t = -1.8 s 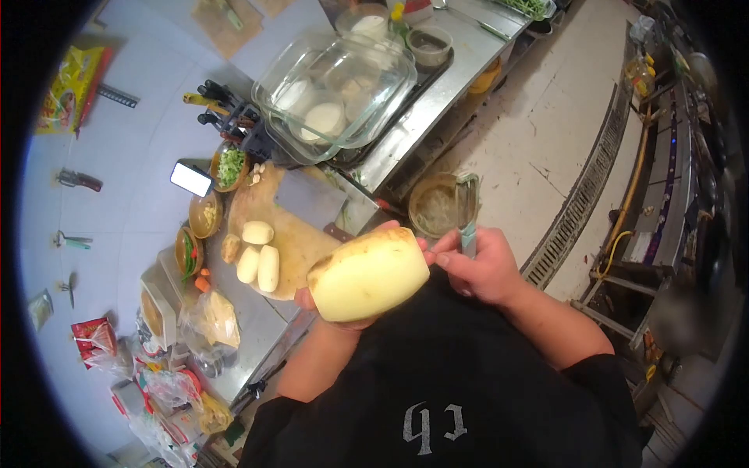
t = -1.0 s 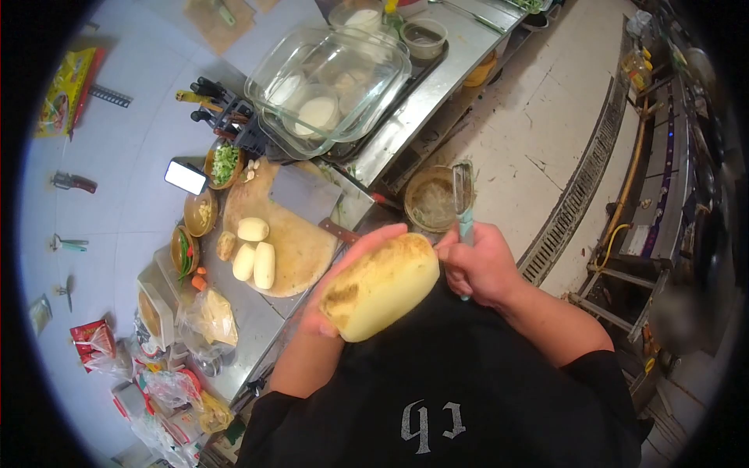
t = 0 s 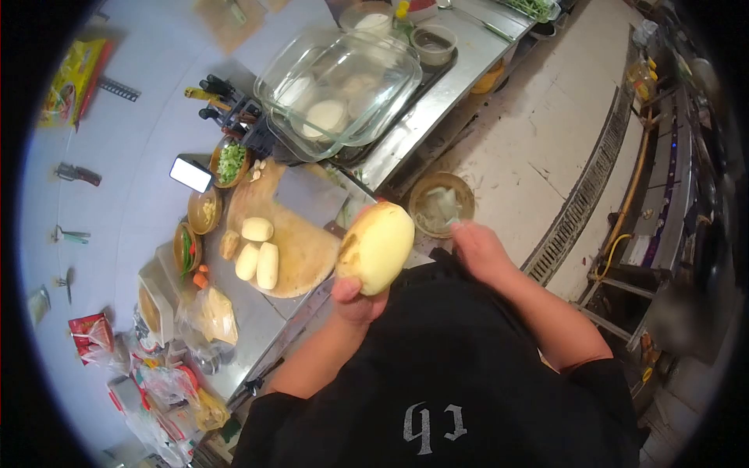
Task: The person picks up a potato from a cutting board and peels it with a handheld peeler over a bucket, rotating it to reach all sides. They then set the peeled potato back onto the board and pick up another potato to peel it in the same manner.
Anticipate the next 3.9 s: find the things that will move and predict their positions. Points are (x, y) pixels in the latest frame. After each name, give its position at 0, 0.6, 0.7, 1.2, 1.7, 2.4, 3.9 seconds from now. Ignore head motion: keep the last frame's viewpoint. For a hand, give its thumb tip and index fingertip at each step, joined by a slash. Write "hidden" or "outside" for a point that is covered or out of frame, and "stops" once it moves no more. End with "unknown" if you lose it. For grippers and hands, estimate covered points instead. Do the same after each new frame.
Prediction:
large yellow potato: (377, 247) (394, 246) (396, 248) (398, 256) (391, 259) (393, 257) (397, 256)
metal peeler with teal handle: (447, 218) (467, 201) (449, 225) (439, 227) (439, 225) (433, 228) (445, 228)
left hand: (352, 285)/(370, 209) (383, 264)/(394, 219) (389, 262)/(395, 217) (401, 285)/(400, 223) (385, 296)/(394, 221) (383, 297)/(391, 218) (398, 281)/(396, 226)
right hand: (453, 225)/(458, 243) (467, 214)/(474, 224) (453, 236)/(461, 242) (446, 246)/(452, 260) (443, 239)/(449, 254) (435, 244)/(449, 255) (452, 236)/(466, 243)

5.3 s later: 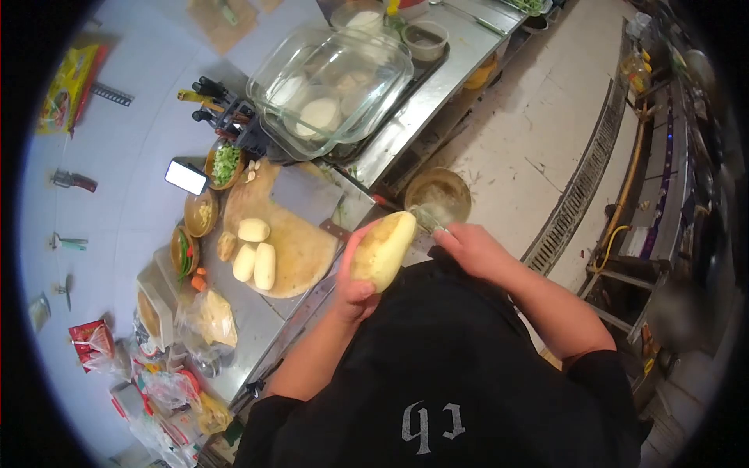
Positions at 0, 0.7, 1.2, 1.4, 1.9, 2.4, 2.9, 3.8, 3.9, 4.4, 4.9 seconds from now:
metal peeler with teal handle: (432, 222) (423, 242) (430, 234) (421, 243) (426, 228) (434, 200) (410, 251) (429, 221) (427, 222) (420, 230) (424, 228)
left hand: (375, 280)/(383, 222) (382, 279)/(380, 216) (379, 297)/(379, 229) (380, 300)/(383, 226) (368, 306)/(381, 220) (392, 285)/(373, 197) (394, 264)/(370, 207) (366, 297)/(373, 211) (368, 294)/(373, 211) (367, 279)/(374, 208) (369, 272)/(367, 210)
right hand: (437, 233)/(448, 244) (430, 260)/(445, 261) (435, 250)/(445, 258) (426, 257)/(437, 257) (430, 241)/(441, 246) (428, 212)/(418, 222) (421, 269)/(442, 259) (437, 234)/(446, 249) (435, 240)/(444, 255) (428, 245)/(439, 256) (431, 247)/(441, 259)

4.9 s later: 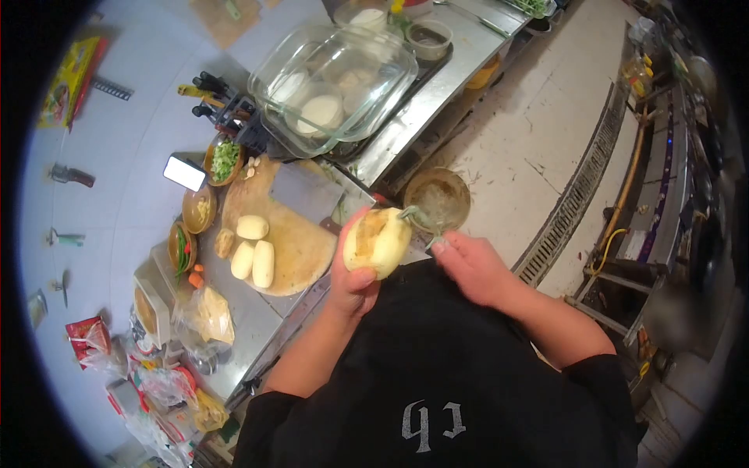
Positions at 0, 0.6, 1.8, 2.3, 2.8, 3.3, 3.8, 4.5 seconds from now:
large yellow potato: (377, 243) (373, 255) (393, 268) (390, 255) (387, 252) (390, 251) (393, 258) (396, 266)
metal peeler with teal handle: (427, 229) (424, 228) (430, 225) (418, 264) (416, 248) (437, 213) (425, 236) (431, 217)
left hand: (373, 274)/(370, 210) (345, 288)/(377, 215) (389, 300)/(394, 226) (391, 276)/(386, 224) (384, 272)/(385, 221) (387, 283)/(382, 212) (385, 284)/(394, 221) (387, 302)/(400, 218)
right hand: (435, 249)/(443, 261) (432, 245)/(441, 255) (436, 239)/(453, 242) (424, 277)/(445, 269) (420, 264)/(441, 258) (442, 220)/(454, 229) (427, 259)/(443, 252) (437, 229)/(447, 241)

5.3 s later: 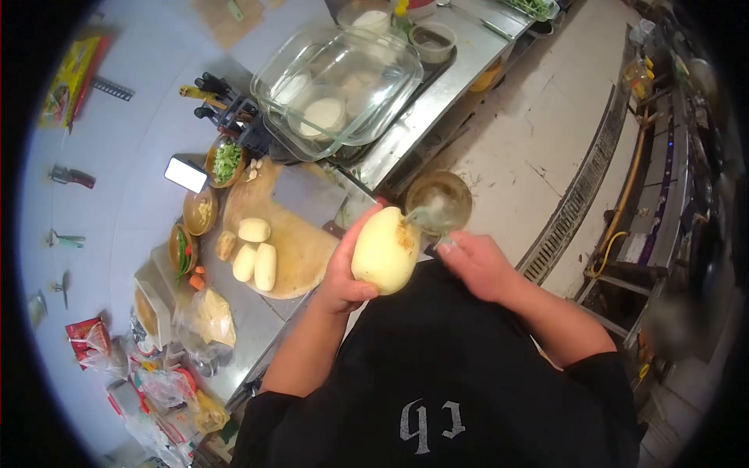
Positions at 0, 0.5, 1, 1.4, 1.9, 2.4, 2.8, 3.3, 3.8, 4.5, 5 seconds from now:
large yellow potato: (386, 250) (398, 266) (390, 255) (390, 260) (372, 264) (386, 260) (394, 260) (396, 275) (384, 267) (400, 257) (399, 245)
metal peeler with teal handle: (437, 229) (438, 224) (425, 263) (423, 253) (444, 221) (454, 221) (426, 255) (431, 255) (444, 219) (425, 218) (419, 231)
left hand: (375, 290)/(383, 210) (383, 311)/(399, 222) (379, 294)/(385, 214) (383, 304)/(387, 215) (354, 308)/(373, 220) (374, 298)/(384, 220) (385, 301)/(393, 220) (386, 327)/(390, 223) (372, 317)/(381, 220) (416, 299)/(419, 221) (424, 279)/(401, 216)
right hand: (439, 250)/(446, 259) (442, 236)/(451, 245) (431, 278)/(445, 273) (429, 267)/(442, 263) (445, 232)/(455, 246) (459, 215)/(459, 241) (433, 270)/(446, 271) (435, 272)/(449, 271) (445, 234)/(451, 250) (414, 262)/(411, 226) (429, 245)/(435, 253)

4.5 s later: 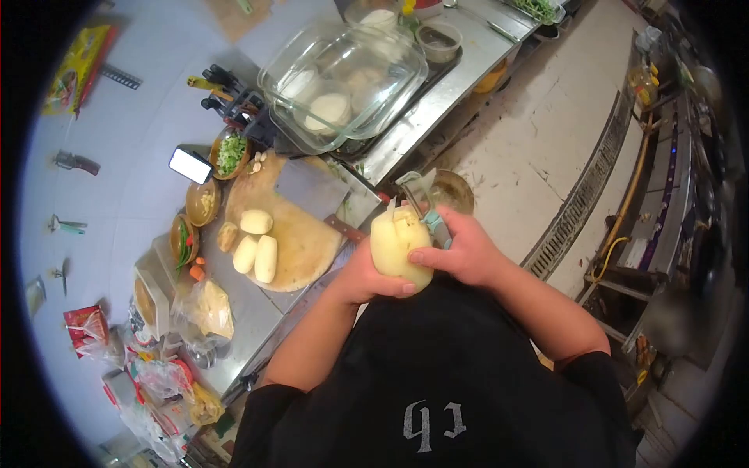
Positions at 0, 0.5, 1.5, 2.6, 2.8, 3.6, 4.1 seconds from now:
large yellow potato: (400, 247) (399, 236) (392, 237) (395, 248) (382, 234) (390, 232) (394, 236)
metal peeler with teal handle: (426, 208) (419, 222) (424, 215) (424, 212) (435, 207) (416, 231) (436, 213)
left hand: (414, 288)/(419, 213) (423, 270)/(403, 207) (411, 266)/(383, 210) (418, 275)/(389, 217) (412, 264)/(378, 209) (423, 267)/(389, 206) (421, 276)/(392, 214)
right hand: (413, 251)/(412, 217) (429, 235)/(435, 245) (427, 230)/(438, 241) (429, 234)/(443, 243) (438, 224)/(447, 238) (423, 244)/(432, 250) (436, 230)/(446, 238)

